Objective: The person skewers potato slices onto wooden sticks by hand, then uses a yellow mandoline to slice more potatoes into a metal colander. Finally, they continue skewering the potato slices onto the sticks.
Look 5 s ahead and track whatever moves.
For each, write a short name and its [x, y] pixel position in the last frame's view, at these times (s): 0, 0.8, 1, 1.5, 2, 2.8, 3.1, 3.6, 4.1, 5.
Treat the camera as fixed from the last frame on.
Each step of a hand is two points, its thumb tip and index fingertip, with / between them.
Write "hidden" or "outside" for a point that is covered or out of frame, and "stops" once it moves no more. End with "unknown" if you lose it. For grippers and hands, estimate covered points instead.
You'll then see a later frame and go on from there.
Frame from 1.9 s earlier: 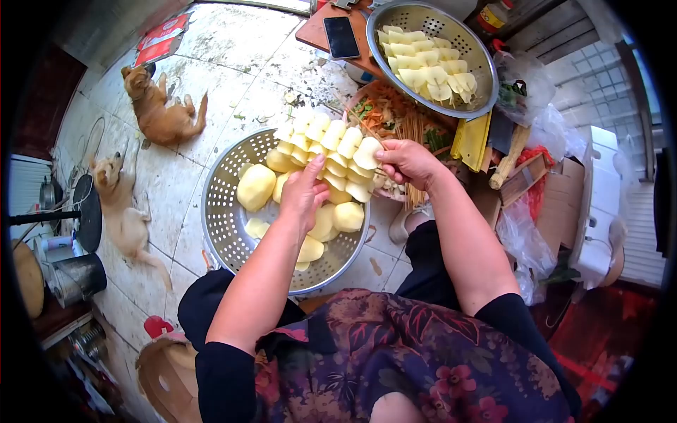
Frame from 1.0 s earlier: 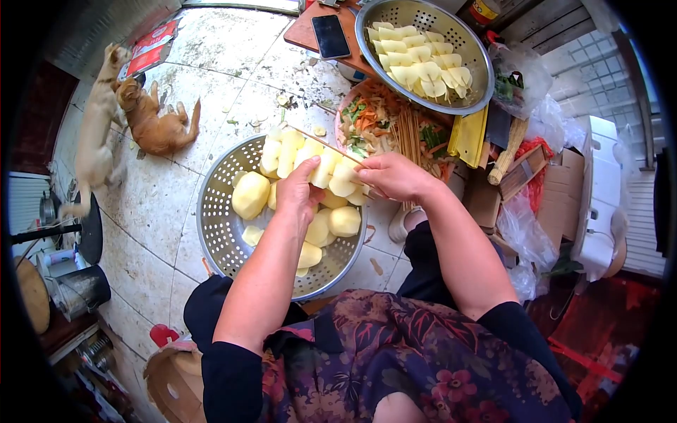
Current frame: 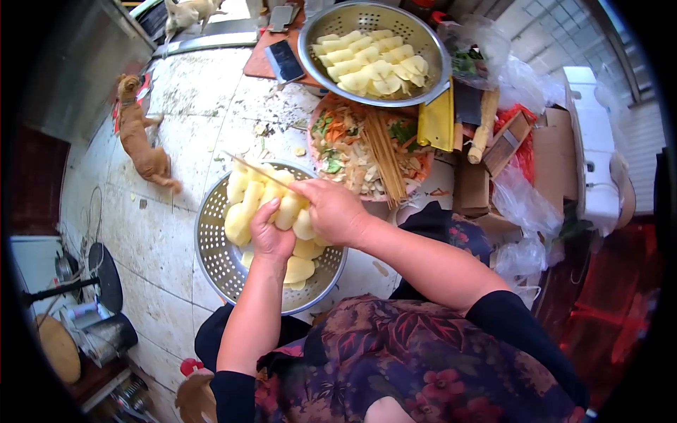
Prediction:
bunch of potato slice skewers: [273, 201] [406, 30] [412, 37] [406, 39] [412, 50] stops
wooden skewer: [270, 177] [422, 85] [427, 90] [402, 103] [387, 109] [265, 209] [248, 194] [246, 192] [253, 228] [254, 233]
potato slice: hidden hidden hidden hidden hidden [276, 219] [276, 219] [276, 216] [210, 223] [215, 227]
left hand: [273, 201]/[280, 183] [397, 18]/[396, 12] [411, 26]/[409, 27] [402, 46]/[382, 32] [397, 49]/[385, 34] [273, 253]/[269, 244] [270, 230]/[262, 227] [273, 224]/[263, 223] [205, 219]/[201, 211] [198, 220]/[205, 211]
right hand: [314, 202]/[296, 184] [455, 145]/[446, 128] [465, 147]/[451, 134] [447, 158]/[434, 147] [435, 168]/[420, 155] [312, 233]/[306, 231] [299, 218]/[293, 219] [296, 214]/[292, 215] [303, 240]/[306, 241] [296, 243]/[300, 244]

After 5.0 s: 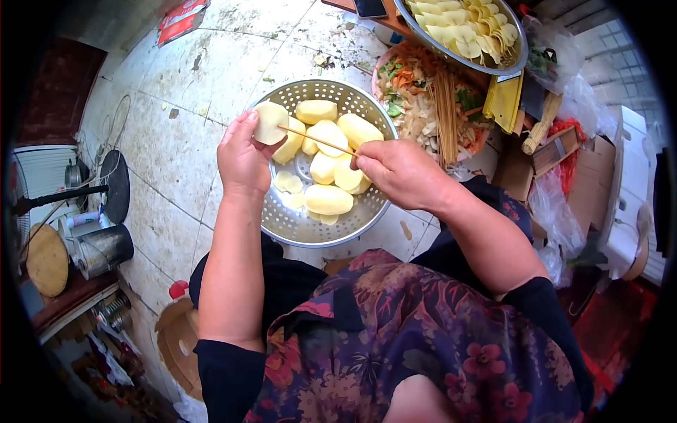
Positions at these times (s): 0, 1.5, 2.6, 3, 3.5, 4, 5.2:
wooden skewer: [315, 140] [328, 93] [319, 104] [326, 124] [321, 129] [324, 131] [329, 112]
potato slice: [270, 123] [366, 120] [368, 132] [377, 147] [378, 154] [378, 154] [373, 137]
potato slice: hidden [333, 139] [321, 136] [274, 109] [241, 107] [259, 108] [342, 121]
left hand: [250, 114]/[258, 109] [324, 131]/[307, 129] [322, 140]/[317, 135] [267, 107]/[268, 102] [233, 106]/[234, 97] [242, 101]/[248, 95] [343, 160]/[333, 140]
right hand: [362, 160]/[361, 166] [369, 132]/[365, 135] [370, 143]/[367, 145] [386, 155]/[380, 154] [385, 159]/[382, 158] [385, 158]/[383, 157] [379, 146]/[374, 148]

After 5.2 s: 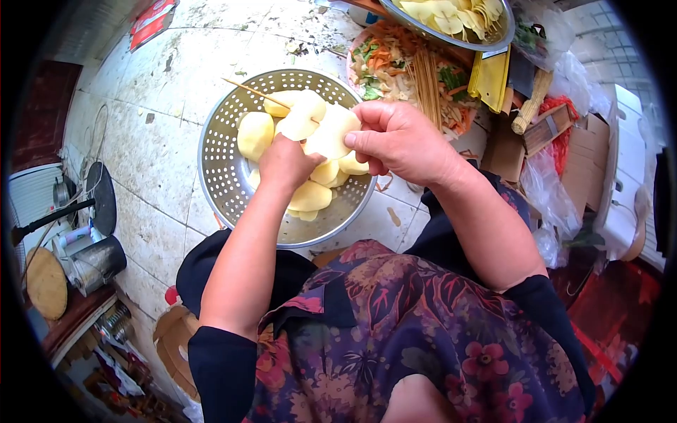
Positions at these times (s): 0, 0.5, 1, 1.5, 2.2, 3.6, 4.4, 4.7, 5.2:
wooden skewer: [288, 107] [288, 118] [267, 134] [273, 130] [278, 133] [293, 117] [276, 129] [279, 131] [282, 135]
potato slice: [337, 131] [339, 140] [334, 154] [338, 152] [337, 154] [344, 141] [341, 151] stops
potato slice: [303, 115] [304, 125] [297, 142] [299, 140] [299, 141] [310, 124] [306, 137] stops
potato slice: hidden [270, 129] [192, 116] [191, 114] [217, 110] [284, 110] [277, 128] stops
potato slice: hidden hidden hidden hidden hidden [257, 118] [205, 112] [219, 111] [217, 114]
left hand: [317, 153]/[305, 132] [275, 133]/[274, 124] [181, 116]/[185, 103] [181, 114]/[183, 103] [196, 109]/[205, 100] [258, 107]/[258, 99] [196, 107]/[195, 101] [198, 105]/[207, 99] [201, 109]/[210, 100]
right hand: [347, 140]/[342, 141] [348, 148]/[345, 152] [341, 158]/[343, 162] [348, 156]/[345, 156] [345, 158]/[344, 160] [352, 144]/[355, 153] [350, 155]/[349, 158] stops

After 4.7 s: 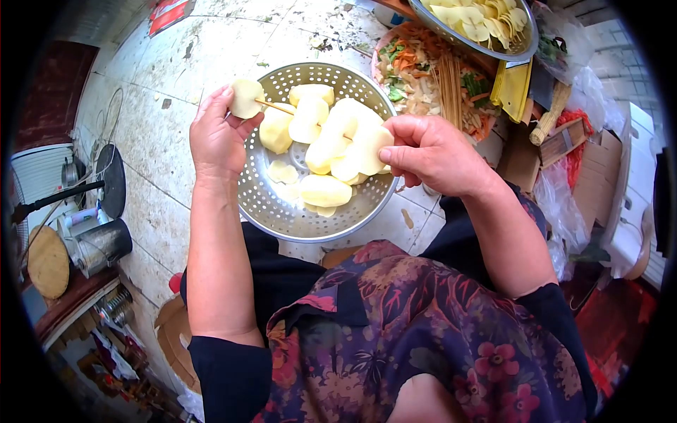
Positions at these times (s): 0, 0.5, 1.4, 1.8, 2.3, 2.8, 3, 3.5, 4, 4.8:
wooden skewer: [311, 123] [313, 127] [336, 106] [328, 108] [301, 126] [306, 125] [305, 127] [303, 122] [303, 115] [288, 112]
potato slice: [371, 149] [369, 152] [382, 132] [379, 137] [360, 150] [364, 148] [363, 152] [360, 149] [352, 141] [339, 148]
potato slice: [338, 132] [335, 135] [352, 113] [347, 116] [326, 135] [332, 134] [330, 137] [328, 133] [321, 123] [309, 126]
potato slice: [309, 119] [305, 123] [330, 99] [322, 102] [299, 124] [305, 122] [304, 126] [303, 120] [298, 105] [289, 105]
potato slice: [245, 98] [243, 101] [310, 88] [300, 92] [274, 117] [280, 113] [277, 118] [279, 110] [275, 99] [267, 97]
potato slice: hidden hidden hidden hidden [220, 106] [240, 100] [239, 103] [260, 99] [256, 90] [248, 85]
left hand: [224, 90]/[234, 86] [227, 95]/[236, 87] [327, 133]/[318, 130] [324, 125]/[320, 114] [212, 104]/[210, 94] [222, 98]/[225, 90] [222, 99]/[226, 92] [245, 97]/[252, 95] [300, 110]/[301, 91] [296, 108]/[289, 85]
right hand: [379, 153]/[379, 156] [380, 156]/[376, 159] [394, 137]/[390, 145] [388, 141]/[387, 147] [373, 155]/[369, 156] [378, 154]/[372, 153] [377, 159]/[373, 160] [372, 157]/[374, 156] [360, 147]/[359, 151] [345, 158]/[344, 161]

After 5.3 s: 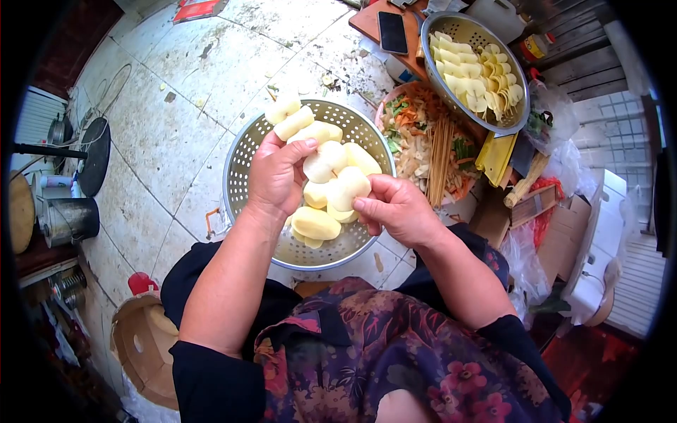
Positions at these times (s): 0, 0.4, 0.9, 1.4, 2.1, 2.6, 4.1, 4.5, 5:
wooden skewer: [311, 148] [309, 155] [308, 158] [312, 156] [317, 156] [320, 154] [324, 152] [353, 130] [359, 143]
potato slice: [349, 189] [348, 198] [346, 202] [351, 200] [355, 197] [356, 194] [353, 191] [379, 166] [387, 164]
potato slice: [326, 162] [325, 174] [324, 178] [329, 176] [333, 173] [338, 166] [338, 167] [364, 145] [370, 151]
potato slice: [310, 137] [307, 153] [305, 156] [311, 154] [318, 149] [317, 146] [322, 147] [351, 126] [357, 141]
potato slice: [294, 123] [295, 135] [290, 138] [296, 134] [298, 130] [301, 126] [308, 130] [337, 110] [343, 131]
potato slice: [282, 108] [280, 120] [272, 118] [277, 116] [284, 113] [288, 111] [295, 114] [326, 95] [330, 122]
left hand: [311, 138]/[306, 116] [292, 124]/[296, 118] unknown
right hand: [355, 202]/[348, 201] [355, 210]/[351, 210] [354, 214]/[350, 213] [359, 211]/[357, 213] [362, 209]/[361, 212] [364, 206]/[360, 206] [363, 208]/[355, 203] [389, 181]/[380, 172] [395, 175]/[393, 174]

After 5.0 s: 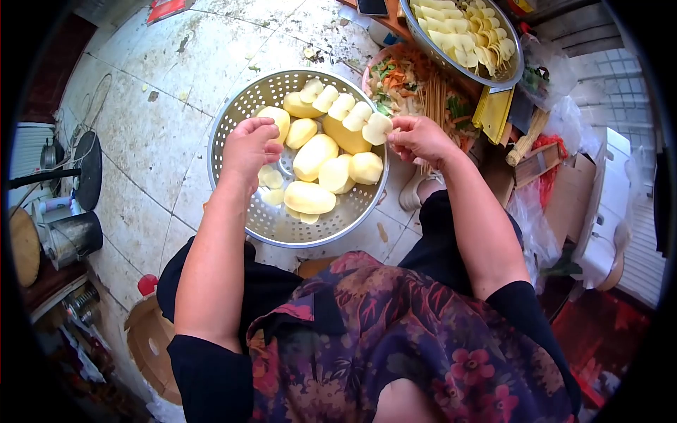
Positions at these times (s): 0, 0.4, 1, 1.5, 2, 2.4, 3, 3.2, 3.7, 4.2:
thick potato slice: hidden hidden [328, 168] [318, 170] [321, 161] [324, 154] [324, 139] [330, 145] stops
yellow mandoline slicer: [493, 110] [493, 110] [493, 110] [493, 110] [493, 110] [493, 110] [493, 110] [493, 110] [495, 101] [514, 118]
left hand: [275, 127]/[272, 123] [329, 187]/[326, 161] [323, 176]/[320, 166] [321, 171]/[316, 168] [325, 182]/[329, 160] [320, 158]/[316, 151] [318, 140]/[315, 144] [326, 145]/[321, 143] [304, 156]/[297, 142] [300, 201]/[298, 188]
right hand: [386, 137]/[383, 137] [394, 140]/[397, 129] [395, 154]/[395, 136] [389, 177]/[388, 159] [415, 201]/[410, 183] [507, 157]/[503, 144] [500, 140]/[492, 141] [497, 139]/[490, 139] [497, 132]/[492, 138] [524, 158]/[519, 153]

